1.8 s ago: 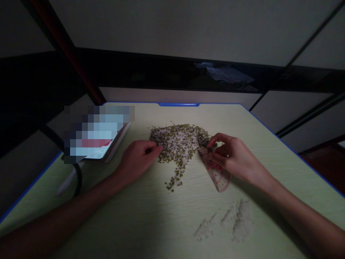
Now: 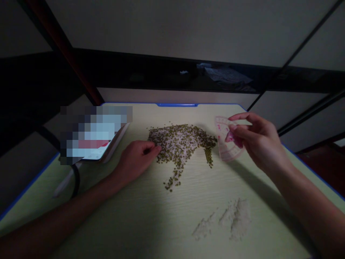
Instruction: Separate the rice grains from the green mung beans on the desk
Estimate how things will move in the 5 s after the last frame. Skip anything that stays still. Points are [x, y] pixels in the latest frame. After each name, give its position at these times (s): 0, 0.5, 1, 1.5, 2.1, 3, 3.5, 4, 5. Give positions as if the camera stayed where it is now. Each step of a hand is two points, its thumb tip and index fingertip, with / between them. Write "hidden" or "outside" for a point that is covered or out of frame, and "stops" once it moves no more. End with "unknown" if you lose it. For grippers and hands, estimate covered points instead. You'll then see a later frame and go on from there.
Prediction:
pink transparent protractor: [229, 139] [206, 190] [212, 186] [210, 188] [216, 180] [212, 182] [219, 154] [215, 174] [208, 168]
right hand: [229, 128]/[231, 122] [193, 177]/[188, 176] [200, 173]/[195, 172] [199, 177]/[194, 177] [208, 167]/[198, 160] [207, 171]/[208, 166] [217, 142]/[214, 132] [206, 163]/[203, 164] [210, 168]/[206, 163]

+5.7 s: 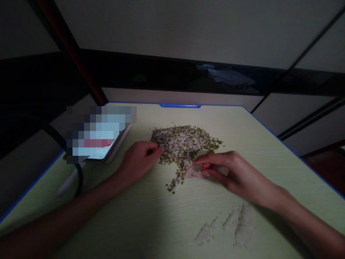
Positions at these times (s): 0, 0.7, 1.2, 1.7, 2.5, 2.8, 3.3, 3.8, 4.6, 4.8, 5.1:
pink transparent protractor: [205, 171] [203, 177] [202, 187] [204, 178] [205, 175] [203, 174] [203, 173] [199, 168] [205, 179] [204, 182] [206, 175]
right hand: [206, 172]/[192, 169] [205, 177]/[187, 176] [206, 186]/[188, 187] [210, 179]/[190, 177] [209, 176]/[191, 172] [208, 176]/[191, 173] [208, 175]/[191, 169] [204, 173]/[186, 164] [208, 179]/[187, 174] [208, 181]/[186, 176] [210, 176]/[189, 172]

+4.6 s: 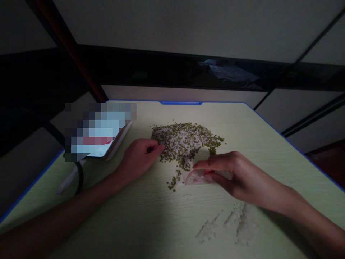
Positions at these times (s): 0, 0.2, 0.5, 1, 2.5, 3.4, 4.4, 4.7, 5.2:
pink transparent protractor: [205, 176] [205, 180] [207, 173] [203, 177] [205, 167] [204, 171] [200, 175] [202, 177] [202, 182]
right hand: [209, 176]/[187, 171] [209, 178]/[187, 173] [211, 174]/[190, 170] [209, 178]/[188, 174] [211, 171]/[190, 163] [209, 174]/[190, 169] [204, 176]/[185, 172] [209, 178]/[188, 178] [210, 181]/[189, 182]

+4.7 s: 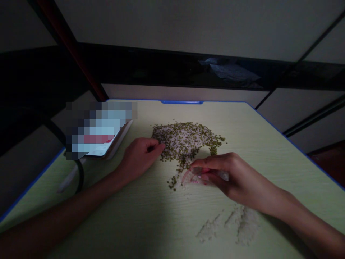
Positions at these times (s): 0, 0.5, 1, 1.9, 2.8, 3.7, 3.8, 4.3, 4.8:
pink transparent protractor: [203, 176] [203, 182] [202, 184] [201, 185] [201, 185] [204, 176] [203, 175] [199, 175] [199, 186]
right hand: [210, 178]/[189, 178] [211, 181]/[190, 182] [212, 184]/[186, 180] [210, 183]/[186, 182] [211, 184]/[189, 185] [210, 176]/[187, 171] [208, 175]/[187, 169] [203, 176]/[183, 170] [204, 185]/[180, 181]

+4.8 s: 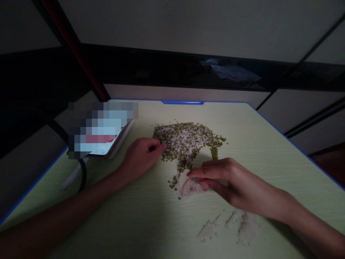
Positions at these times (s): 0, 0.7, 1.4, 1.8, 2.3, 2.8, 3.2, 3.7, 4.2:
pink transparent protractor: [200, 186] [204, 175] [200, 174] [199, 177] [197, 188] [198, 196] [195, 183] [194, 179] [194, 179]
right hand: [205, 184]/[181, 181] [206, 176]/[185, 170] [202, 173]/[183, 167] [201, 177]/[182, 173] [204, 185]/[178, 184] [205, 193]/[182, 196] [205, 184]/[180, 182] [200, 179]/[181, 174] [200, 179]/[181, 175]

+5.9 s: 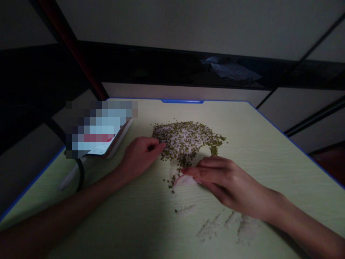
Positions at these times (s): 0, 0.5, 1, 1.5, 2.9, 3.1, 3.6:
pink transparent protractor: [192, 181] [192, 180] [192, 180] [193, 180] [195, 179] [192, 182] [189, 186]
right hand: [201, 179]/[180, 175] [201, 180]/[180, 175] [201, 180]/[180, 175] [201, 179]/[180, 174] [206, 179]/[181, 174] [203, 180]/[179, 176] [199, 182]/[175, 182]

